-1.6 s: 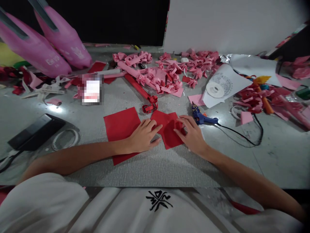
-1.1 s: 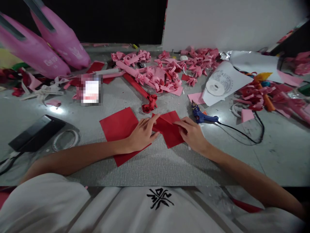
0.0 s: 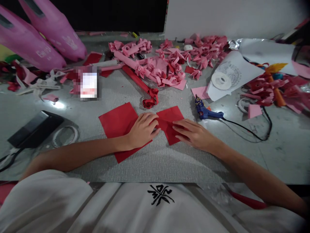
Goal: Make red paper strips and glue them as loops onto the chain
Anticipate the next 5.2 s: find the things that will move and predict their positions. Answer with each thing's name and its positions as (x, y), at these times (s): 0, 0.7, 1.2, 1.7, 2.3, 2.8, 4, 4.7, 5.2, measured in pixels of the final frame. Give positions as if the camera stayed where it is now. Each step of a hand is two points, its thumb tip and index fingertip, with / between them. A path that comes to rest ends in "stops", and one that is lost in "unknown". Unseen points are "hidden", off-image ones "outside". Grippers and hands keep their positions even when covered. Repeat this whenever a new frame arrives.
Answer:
red paper piece folded into a strip: (165, 126) (165, 125) (169, 126) (166, 125) (170, 126) (164, 126) (169, 126) (173, 124) (170, 128)
left hand: (159, 128)/(157, 126) (161, 132)/(164, 121) (159, 131)/(165, 119) (159, 133)/(164, 121) (157, 131)/(157, 118) (160, 132)/(162, 121) (160, 129)/(161, 123) (159, 126)/(164, 121) (152, 122)/(163, 120)
right hand: (177, 136)/(171, 129) (166, 134)/(165, 120) (179, 138)/(182, 130) (168, 131)/(167, 121) (184, 133)/(189, 134) (170, 128)/(165, 120) (177, 128)/(179, 127) (179, 122)/(185, 132) (187, 134)/(180, 135)

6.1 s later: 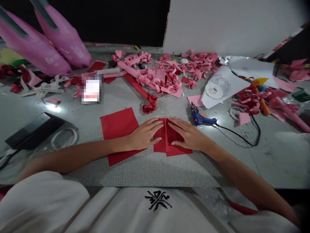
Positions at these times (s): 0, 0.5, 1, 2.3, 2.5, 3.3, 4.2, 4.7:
red paper piece folded into a strip: (165, 135) (165, 135) (164, 135) (165, 133) (165, 133) (163, 128) (163, 125) (163, 125)
left hand: (162, 138)/(165, 125) (160, 138)/(164, 125) (161, 138)/(164, 126) (162, 141)/(165, 125) (163, 144)/(164, 124) (161, 141)/(165, 126) (159, 135)/(163, 126) (159, 137)/(162, 131)
right hand: (171, 144)/(168, 123) (170, 142)/(166, 121) (166, 142)/(165, 122) (168, 143)/(166, 122) (168, 143)/(167, 121) (169, 140)/(163, 123) (170, 141)/(162, 128) (170, 141)/(163, 130)

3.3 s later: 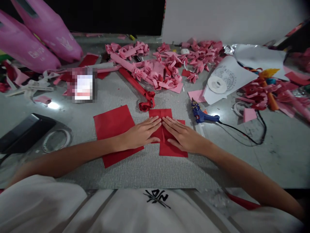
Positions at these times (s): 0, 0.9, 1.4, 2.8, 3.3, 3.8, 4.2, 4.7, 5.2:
red paper piece folded into a strip: (162, 127) (162, 125) (162, 124) (169, 126) (161, 143) (161, 149) stops
left hand: (160, 141)/(163, 125) (157, 135)/(162, 125) (157, 137)/(160, 130) (158, 123)/(158, 116) (160, 124)/(160, 125) (159, 128)/(159, 129) stops
right hand: (168, 140)/(161, 122) (169, 141)/(160, 127) (169, 142)/(161, 130) (166, 132)/(165, 112) (164, 124)/(162, 127) (162, 129)/(160, 132) stops

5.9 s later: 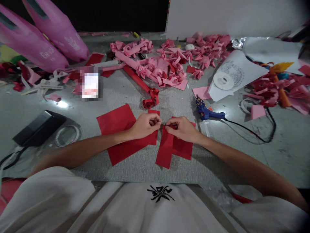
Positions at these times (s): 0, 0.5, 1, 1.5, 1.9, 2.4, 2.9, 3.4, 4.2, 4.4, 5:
red paper piece folded into a strip: (165, 148) (165, 147) (164, 147) (165, 149) (167, 150) (167, 147) (173, 110) (167, 118) (169, 124) stops
torn red paper strip: (152, 135) (152, 135) (152, 135) (152, 135) (152, 135) (152, 130) (152, 114) stops
left hand: (161, 124)/(161, 125) (162, 128)/(162, 128) (162, 128)/(162, 129) (160, 130)/(160, 131) (160, 130)/(159, 132) (157, 121)/(155, 126) (153, 110)/(153, 108) (161, 118)/(163, 117) (163, 130)/(166, 124) (162, 130)/(165, 126) (162, 129)/(162, 129)
right hand: (167, 128)/(166, 131) (167, 127)/(166, 131) (167, 128)/(165, 131) (166, 130)/(165, 132) (167, 131)/(166, 134) (167, 128)/(167, 131) (186, 99)/(187, 100) (177, 115)/(176, 111) (185, 127)/(177, 125) (187, 129)/(179, 127) (184, 129)/(179, 127)

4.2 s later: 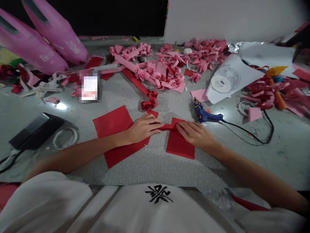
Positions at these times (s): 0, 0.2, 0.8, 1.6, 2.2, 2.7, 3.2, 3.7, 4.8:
red paper piece folded into a strip: (168, 127) (168, 127) (167, 127) (163, 127) (168, 128) (166, 128) (165, 130) (166, 131) (167, 134)
small red paper sheet: (182, 139) (182, 139) (182, 139) (176, 141) (174, 141) (179, 148) stops
left hand: (161, 133)/(165, 127) (161, 133)/(163, 129) (160, 132)/(161, 132) (159, 134)/(161, 130) (158, 132)/(160, 128) (160, 128)/(160, 127) (158, 129)/(159, 131) (157, 134)/(160, 134) (159, 134)/(161, 135)
right hand: (183, 129)/(176, 128) (185, 131)/(177, 129) (182, 131)/(178, 129) (174, 137)/(162, 128) (183, 139)/(179, 125) (173, 128)/(171, 128) (175, 132)/(170, 131) (179, 134)/(173, 134) (177, 137)/(176, 139)

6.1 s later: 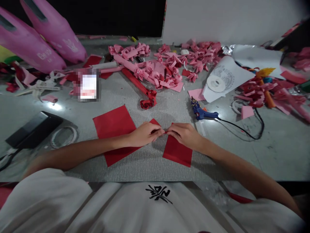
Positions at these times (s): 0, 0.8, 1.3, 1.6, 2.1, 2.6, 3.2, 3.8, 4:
red paper piece folded into a strip: (166, 132) (167, 129) (166, 134) (189, 112) (171, 121) (199, 100) (178, 114) (179, 126) (171, 128)
red paper chain: (149, 100) (149, 100) (149, 100) (149, 100) (149, 100) (149, 100) (153, 104) (159, 113) (159, 116)
left hand: (165, 132)/(161, 139) (157, 132)/(157, 133) (158, 135)/(159, 136) (155, 127)/(155, 127) (157, 129)/(157, 130) (149, 119)/(150, 120) (150, 114)/(152, 112) (163, 130)/(162, 125) (162, 135)/(167, 128)
right hand: (167, 133)/(166, 134) (176, 128)/(175, 131) (171, 133)/(170, 133) (193, 116)/(190, 117) (195, 114)/(187, 114) (203, 107)/(197, 107) (184, 118)/(182, 119) (176, 126)/(171, 127) (174, 128)/(172, 132)

